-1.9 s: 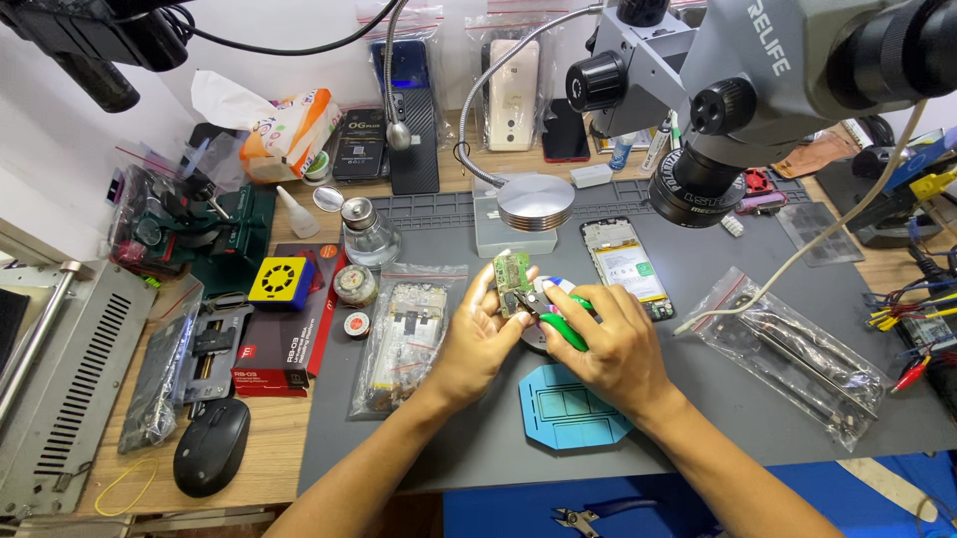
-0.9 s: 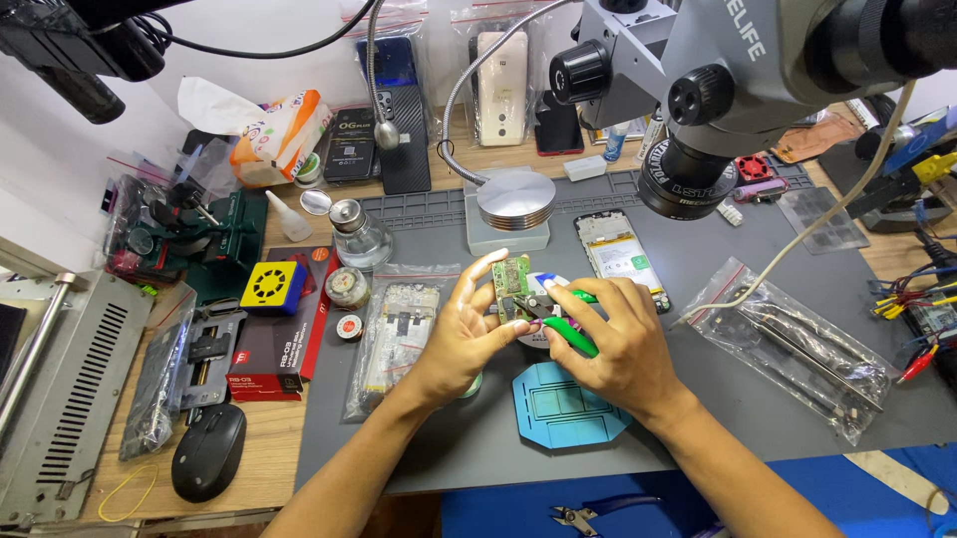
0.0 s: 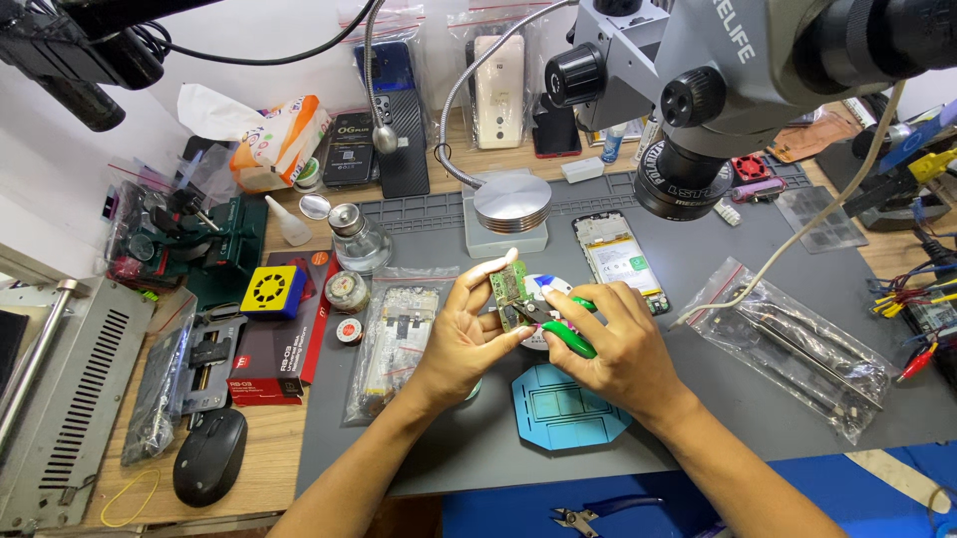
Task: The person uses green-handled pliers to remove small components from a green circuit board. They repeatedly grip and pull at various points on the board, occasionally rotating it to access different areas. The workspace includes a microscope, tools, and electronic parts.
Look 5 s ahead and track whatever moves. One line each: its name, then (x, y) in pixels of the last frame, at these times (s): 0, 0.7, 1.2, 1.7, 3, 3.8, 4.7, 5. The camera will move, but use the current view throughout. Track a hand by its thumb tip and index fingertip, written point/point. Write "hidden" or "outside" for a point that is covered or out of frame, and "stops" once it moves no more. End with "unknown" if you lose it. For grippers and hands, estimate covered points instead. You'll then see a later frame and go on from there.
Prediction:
green circuit board: (510, 293) (512, 298) (514, 301) (515, 302) (518, 324) (511, 309) stops
left hand: (533, 334)/(508, 260) (535, 340)/(509, 267) (536, 342)/(513, 266) (534, 343)/(514, 267) (512, 330)/(532, 278) (528, 335)/(522, 274) (510, 326)/(524, 282) (519, 322)/(519, 272)

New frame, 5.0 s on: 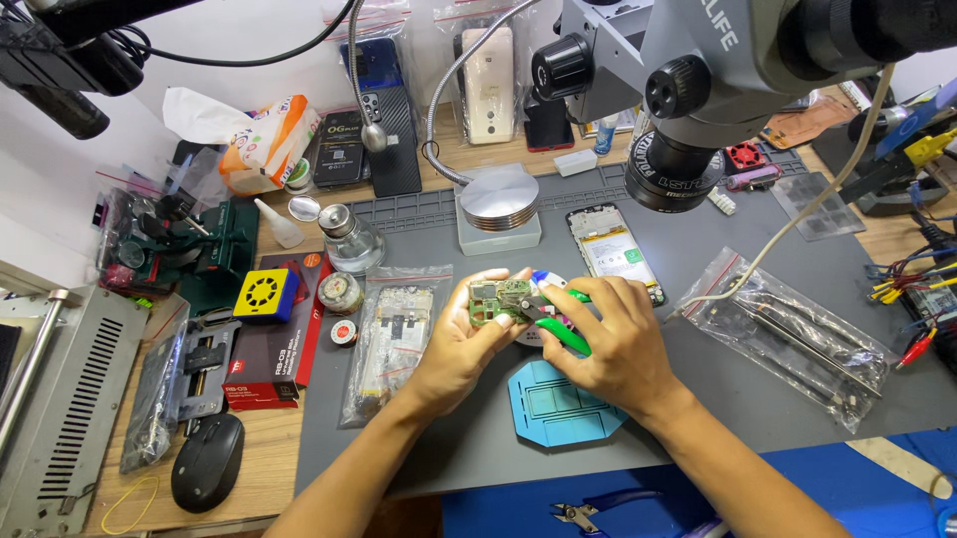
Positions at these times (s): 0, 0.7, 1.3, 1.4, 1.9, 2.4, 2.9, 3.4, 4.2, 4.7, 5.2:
green-handled pliers: (556, 318) (541, 321) (538, 322) (537, 321) (537, 321) (540, 319) (552, 314) (550, 321) (554, 316) (559, 319) (562, 319)
left hand: (512, 320)/(510, 269) (509, 307)/(504, 264) (501, 305)/(502, 264) (499, 305)/(498, 265) (497, 305)/(497, 266) (502, 306)/(504, 270) (504, 319)/(496, 269) (502, 323)/(501, 275) (518, 324)/(506, 261) stops
right hand: (542, 326)/(548, 289) (521, 330)/(526, 288) (517, 330)/(523, 290) (517, 331)/(522, 290) (515, 332)/(520, 290) (522, 331)/(525, 289) (536, 321)/(544, 282) (535, 328)/(544, 290) (543, 326)/(543, 301) (543, 328)/(550, 295) (542, 327)/(553, 290)

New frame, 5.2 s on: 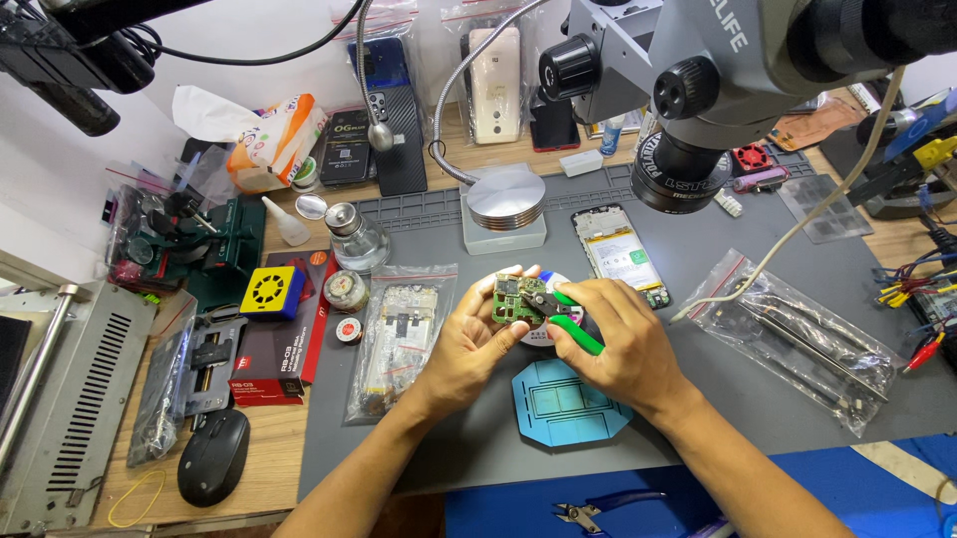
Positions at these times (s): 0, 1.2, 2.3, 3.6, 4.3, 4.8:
left hand: (530, 323)/(522, 264) (539, 336)/(530, 272) (528, 330)/(527, 280) (536, 334)/(526, 282) (537, 333)/(533, 282) (535, 333)/(522, 282)
right hand: (547, 327)/(559, 290) (554, 328)/(561, 291) (555, 329)/(556, 300) (555, 332)/(557, 301) (572, 324)/(552, 323) (550, 331)/(554, 300)

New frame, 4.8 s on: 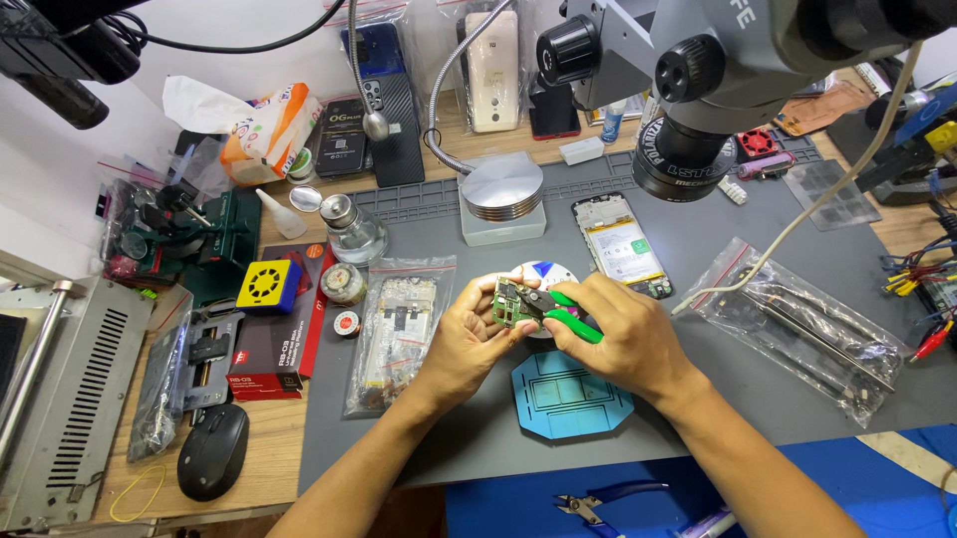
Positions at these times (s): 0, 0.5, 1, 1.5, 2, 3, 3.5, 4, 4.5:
green circuit board: (516, 303) (521, 305) (488, 281) (465, 279) (430, 273) (466, 273) (493, 282) (476, 279) (483, 283)
green-handled pliers: (567, 312) (577, 310) (616, 292) (639, 284) (556, 288) (583, 363) (576, 277) (562, 301) (555, 303)
left hand: (534, 325)/(520, 274) (535, 329)/(529, 278) (500, 296)/(485, 245) (463, 275)/(469, 245) (421, 258)/(431, 242) (474, 286)/(452, 235) (492, 294)/(491, 273) (482, 277)/(491, 263) (477, 279)/(496, 257)
right hand: (550, 323)/(553, 292) (574, 309)/(553, 304) (588, 303)/(589, 277) (635, 292)/(630, 276) (566, 306)/(546, 277) (575, 387)/(575, 366) (559, 288)/(555, 255) (552, 304)/(550, 271) (539, 310)/(547, 278)

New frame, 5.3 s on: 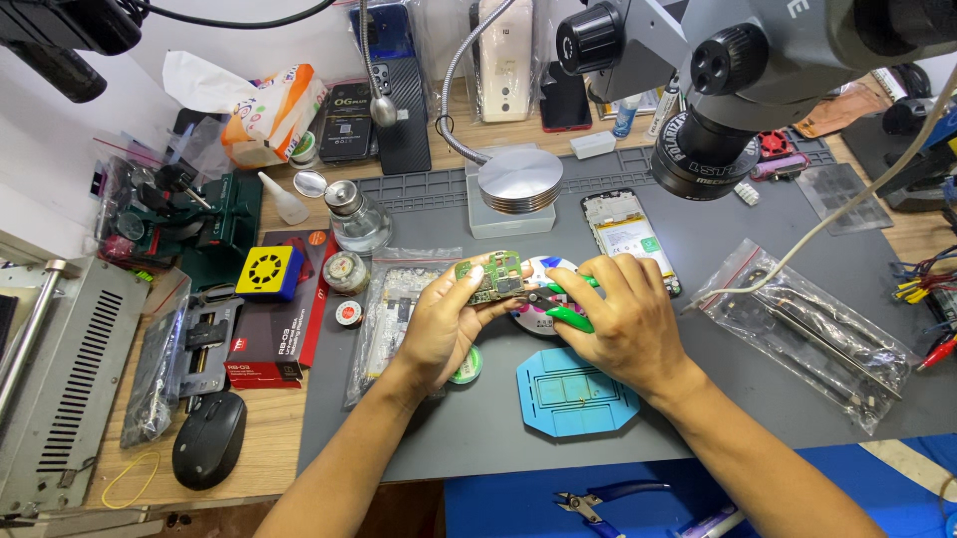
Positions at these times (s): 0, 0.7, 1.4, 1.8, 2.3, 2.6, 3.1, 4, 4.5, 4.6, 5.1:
green circuit board: (490, 276) (490, 279) (490, 283) (485, 272) (496, 276) (497, 280) (508, 289) (517, 284) (510, 279) (512, 279) (515, 286)
left hand: (481, 271)/(503, 250) (478, 272)/(504, 250) (474, 270)/(501, 257) (480, 269)/(489, 255) (506, 283)/(485, 269) (512, 289)/(501, 263) (518, 297)/(508, 269) (510, 297)/(507, 260) (513, 295)/(506, 262) (518, 300)/(517, 260) (525, 298)/(523, 258)

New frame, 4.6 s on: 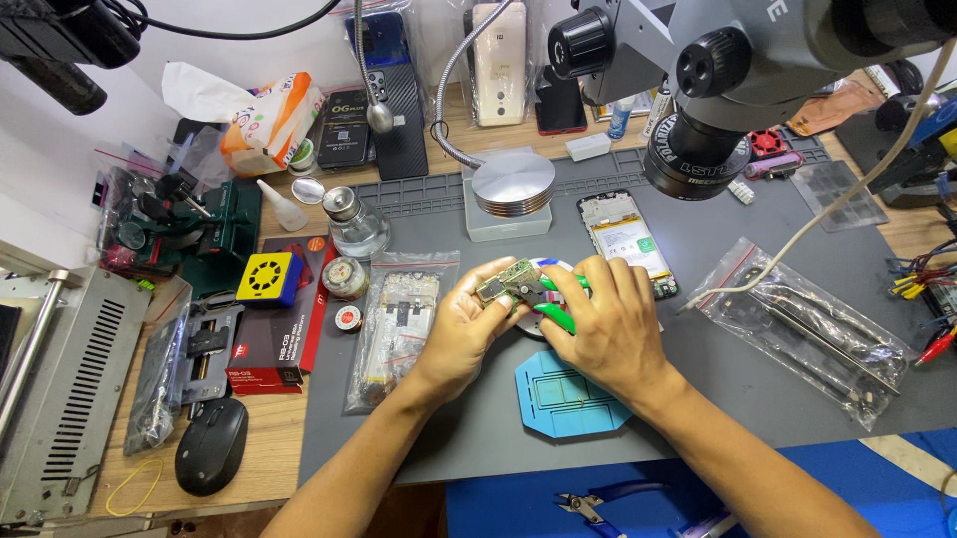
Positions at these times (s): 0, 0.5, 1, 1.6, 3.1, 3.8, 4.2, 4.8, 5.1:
green circuit board: (508, 281) (511, 287) (509, 295) (503, 294) (490, 283) stops
green-handled pliers: (552, 300) (552, 304) (548, 309) (540, 308) (528, 298) (518, 297) stops
left hand: (515, 301)/(513, 261) (521, 300)/(519, 259) (521, 305)/(521, 267) (511, 298)/(514, 263) (491, 288)/(495, 254) (484, 284)/(487, 250) (481, 282)/(486, 251) (487, 283)/(491, 250) (481, 275)/(495, 252)
right hand: (533, 306)/(550, 271) (530, 309)/(554, 274) (530, 313)/(560, 285) (534, 314)/(559, 283) (516, 310)/(545, 278) (510, 303)/(539, 279) stops

